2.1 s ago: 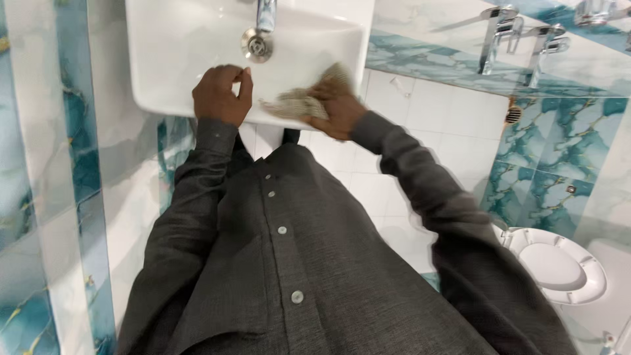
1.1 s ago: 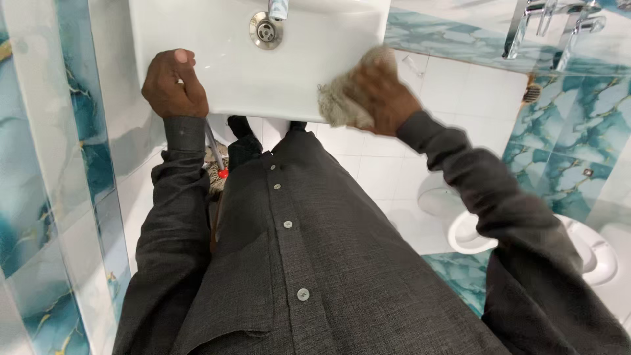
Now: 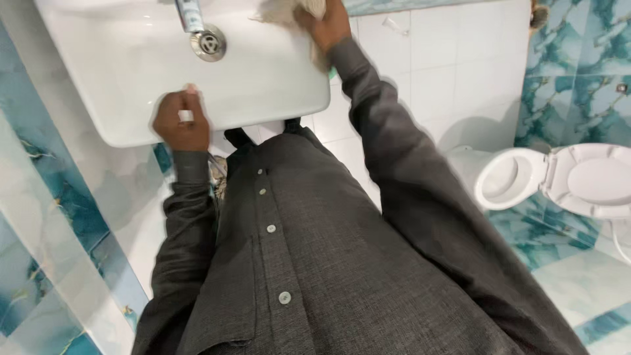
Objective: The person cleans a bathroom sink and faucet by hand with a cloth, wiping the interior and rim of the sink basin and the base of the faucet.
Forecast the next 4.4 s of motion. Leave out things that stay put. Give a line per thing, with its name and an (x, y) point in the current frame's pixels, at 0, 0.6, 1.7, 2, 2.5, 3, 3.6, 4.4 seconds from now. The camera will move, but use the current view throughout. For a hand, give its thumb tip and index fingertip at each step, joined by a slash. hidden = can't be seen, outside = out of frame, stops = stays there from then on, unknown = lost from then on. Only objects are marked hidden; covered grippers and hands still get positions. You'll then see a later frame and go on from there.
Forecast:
beige woven cleaning cloth: (301, 15) outside (346, 147) (366, 153) (373, 138) (379, 122) (436, 89) (391, 106)
left hand: (193, 88)/(197, 103) (220, 85)/(220, 99) (383, 263)/(330, 240) outside outside unknown
right hand: (301, 30)/outside (300, 8)/outside (356, 131)/(355, 142) (372, 142)/(369, 150) (327, 134)/(327, 137) (367, 117)/(358, 120) (453, 84)/(437, 72) (417, 115)/(401, 102)

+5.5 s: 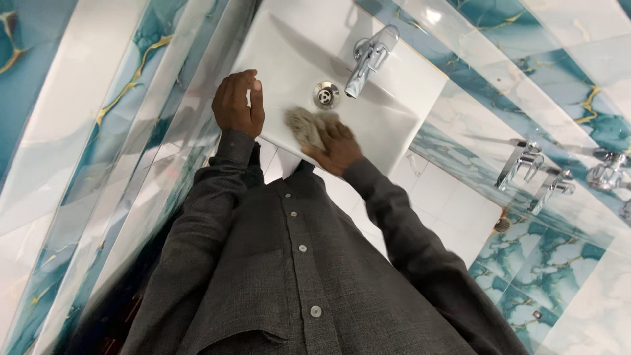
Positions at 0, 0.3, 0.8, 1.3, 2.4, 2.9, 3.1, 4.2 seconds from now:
beige woven cleaning cloth: (311, 128) (278, 111) (290, 114) (345, 157) (416, 76) (437, 73) (403, 77) (276, 90)
right hand: (302, 150)/(314, 118) (281, 131)/(284, 111) (284, 133)/(287, 113) (339, 176)/(348, 155) (392, 84)/(418, 64) (425, 98)/(448, 72) (394, 101)/(407, 70) (312, 101)/(317, 79)

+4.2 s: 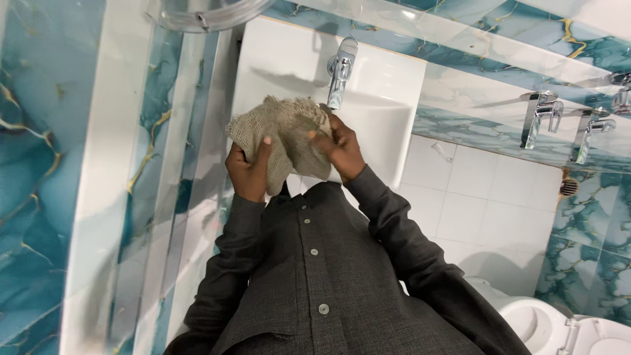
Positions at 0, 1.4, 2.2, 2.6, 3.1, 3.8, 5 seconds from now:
beige woven cleaning cloth: (282, 136) (264, 35) (272, 18) (277, 15) (292, 26) (343, 33) (327, 32)
left hand: (266, 139)/(261, 131) (287, 43)/(254, 18) (302, 28)/(291, 7) (299, 53)/(304, 27) (297, 64)/(297, 32) (298, 48)/(306, 40) (280, 48)/(291, 35)
right hand: (315, 134)/(314, 115) (385, 68)/(386, 60) (388, 57)/(391, 55) (390, 57)/(393, 54) (341, 47)/(334, 26) (378, 61)/(377, 36) (374, 45)/(370, 46)

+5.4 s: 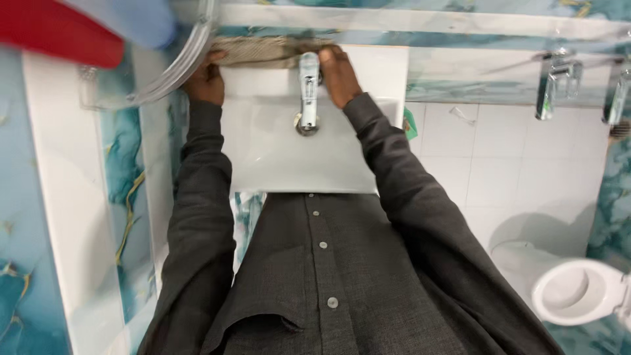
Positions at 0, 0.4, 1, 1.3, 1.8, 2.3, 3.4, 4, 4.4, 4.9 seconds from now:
beige woven cleaning cloth: (264, 52) (349, 65) (285, 62) (292, 66) (302, 58) (280, 72) (279, 79) (288, 83) (269, 72) (300, 74)
left hand: (214, 67)/(226, 54) (296, 80)/(309, 68) (283, 78)/(270, 67) (280, 79)/(260, 72) (278, 71)/(264, 61) (264, 98)/(249, 79) (252, 88)/(247, 72) (268, 99)/(258, 81) (258, 92)/(249, 81) (285, 105)/(279, 86)
right hand: (327, 54)/(320, 54) (409, 80)/(397, 65) (365, 96)/(359, 88) (287, 108)/(289, 83) (286, 89)/(295, 57) (266, 96)/(270, 72) (275, 105)/(286, 70) (320, 109)/(304, 82) (268, 100)/(270, 72) (280, 101)/(301, 71)

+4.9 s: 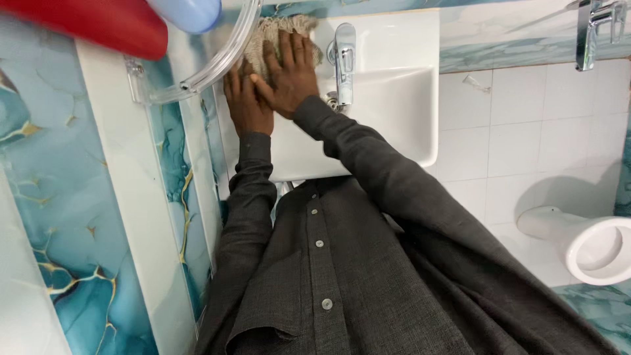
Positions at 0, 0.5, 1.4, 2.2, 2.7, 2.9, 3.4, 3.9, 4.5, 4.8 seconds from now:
beige woven cleaning cloth: (271, 44) (265, 42) (279, 32) (299, 23) (296, 24) (306, 28) (313, 31) (295, 29) (293, 24) (298, 35)
left hand: (262, 83)/(252, 63) (249, 73)/(230, 51) (270, 61)/(261, 40) (284, 60)/(287, 44) (290, 63)/(289, 49) (295, 67)/(295, 52) (284, 77)/(277, 52) (273, 74)/(264, 55) (279, 53)/(267, 43) (292, 74)/(290, 67)
right hand: (256, 79)/(272, 41) (288, 85)/(283, 26) (342, 60)/(332, 25) (326, 55)/(328, 27) (318, 53)/(325, 23) (323, 67)/(325, 40) (349, 70)/(347, 44) (345, 68)/(344, 45) (335, 46)/(336, 19) (308, 83)/(321, 41)

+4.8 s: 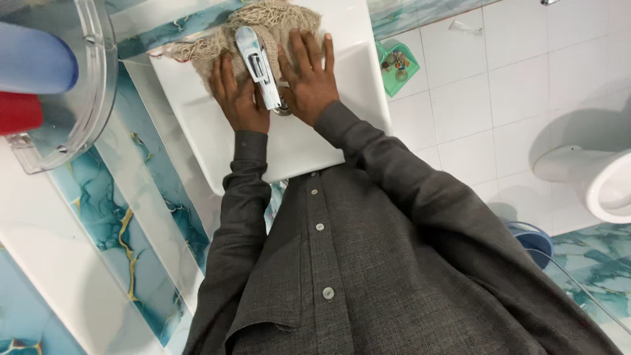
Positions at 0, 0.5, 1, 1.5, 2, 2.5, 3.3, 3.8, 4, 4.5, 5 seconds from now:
beige woven cleaning cloth: (256, 41) (254, 44) (241, 40) (253, 38) (263, 39) (267, 43) (276, 47) (217, 55) (221, 56) (206, 68) (191, 74)
left hand: (260, 81)/(256, 74) (270, 79)/(257, 58) (259, 68)/(250, 52) (245, 63)/(250, 54) (250, 58)/(253, 55) (244, 58)/(249, 47) (230, 62)/(231, 60) (208, 85)/(211, 59) (210, 77)/(206, 68) (228, 73)/(204, 57) (238, 69)/(231, 44)
right hand: (276, 87)/(279, 43) (274, 95)/(285, 49) (277, 91)/(284, 38) (312, 61)/(286, 33) (304, 74)/(289, 32) (291, 73)/(282, 32) (275, 94)/(274, 64) unknown

